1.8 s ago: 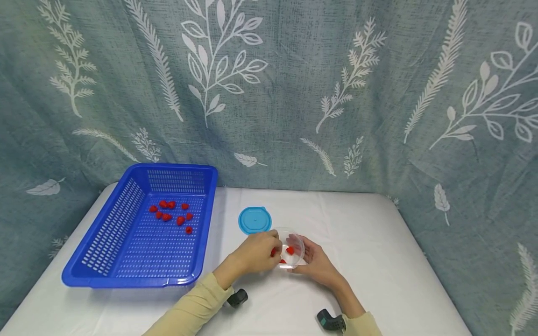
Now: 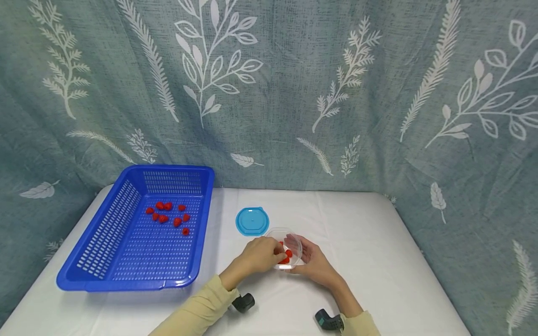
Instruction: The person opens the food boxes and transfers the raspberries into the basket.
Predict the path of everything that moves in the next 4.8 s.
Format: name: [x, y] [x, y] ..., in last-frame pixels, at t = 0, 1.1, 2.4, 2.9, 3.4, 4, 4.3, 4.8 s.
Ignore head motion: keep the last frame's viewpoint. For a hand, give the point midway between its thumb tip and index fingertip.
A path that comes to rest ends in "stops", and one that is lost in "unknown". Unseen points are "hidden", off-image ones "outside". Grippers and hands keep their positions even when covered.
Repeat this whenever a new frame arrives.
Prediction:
red raspberry: hidden hidden hidden hidden hidden [275, 262] [274, 261] [264, 258]
left hand: [289, 255] [291, 256] [291, 257] [288, 252] [287, 254] [287, 245] [285, 244] [273, 255]

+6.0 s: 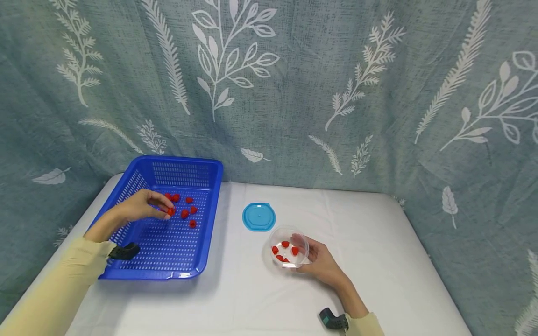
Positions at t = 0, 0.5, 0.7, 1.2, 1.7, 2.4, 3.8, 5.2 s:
red raspberry: [171, 212] [169, 226] stops
left hand: [182, 212] [179, 226] [180, 223] [188, 191] [226, 196] [295, 241] [294, 242] [298, 245]

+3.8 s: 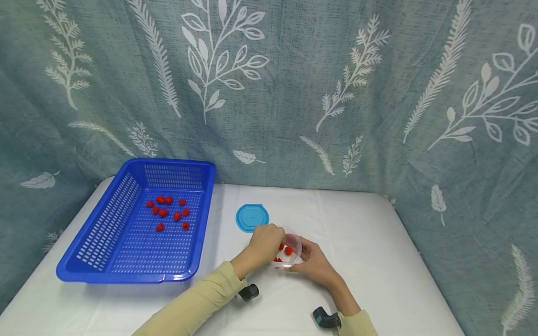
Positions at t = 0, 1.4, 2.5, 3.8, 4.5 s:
red raspberry: [281, 246] [284, 246] [245, 249] [175, 196] [177, 208]
left hand: [287, 242] [291, 245] [255, 248] [187, 196] [188, 204]

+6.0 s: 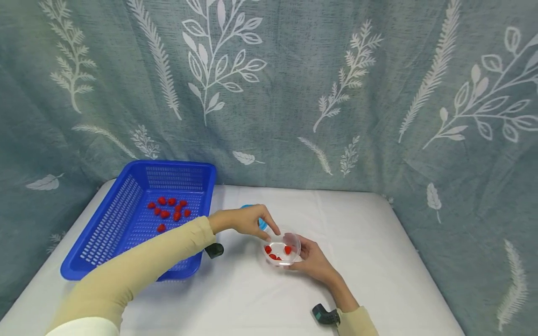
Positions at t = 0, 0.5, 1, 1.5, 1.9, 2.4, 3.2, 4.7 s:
red raspberry: [272, 256] [272, 256] [272, 256] [274, 256] [275, 257] [275, 254] [276, 254] [233, 198]
left hand: [281, 236] [282, 243] [281, 251] [281, 253] [280, 253] [282, 253] [282, 252] [244, 200]

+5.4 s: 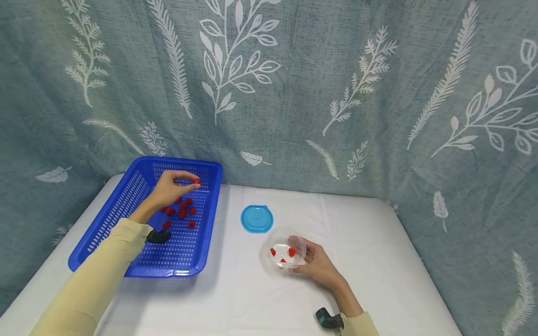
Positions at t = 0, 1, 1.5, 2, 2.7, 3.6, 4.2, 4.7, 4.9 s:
red raspberry: [197, 181] [197, 200] stops
left hand: [208, 184] [209, 197] [217, 189] [268, 233] [287, 241] [281, 246] [282, 248] [285, 247] [280, 249]

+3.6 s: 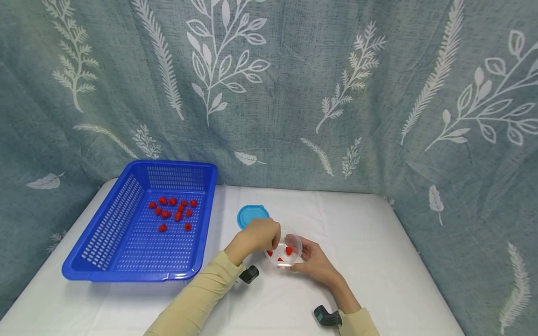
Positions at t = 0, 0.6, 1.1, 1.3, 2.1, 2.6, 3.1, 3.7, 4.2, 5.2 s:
red raspberry: [270, 252] [271, 255] [270, 253] [270, 255] [274, 250] [278, 246] [277, 250] [282, 245] [279, 240] [262, 241]
left hand: [278, 245] [279, 247] [283, 246] [278, 249] [285, 243] [286, 245] [284, 246] [291, 245] [287, 240] [268, 240]

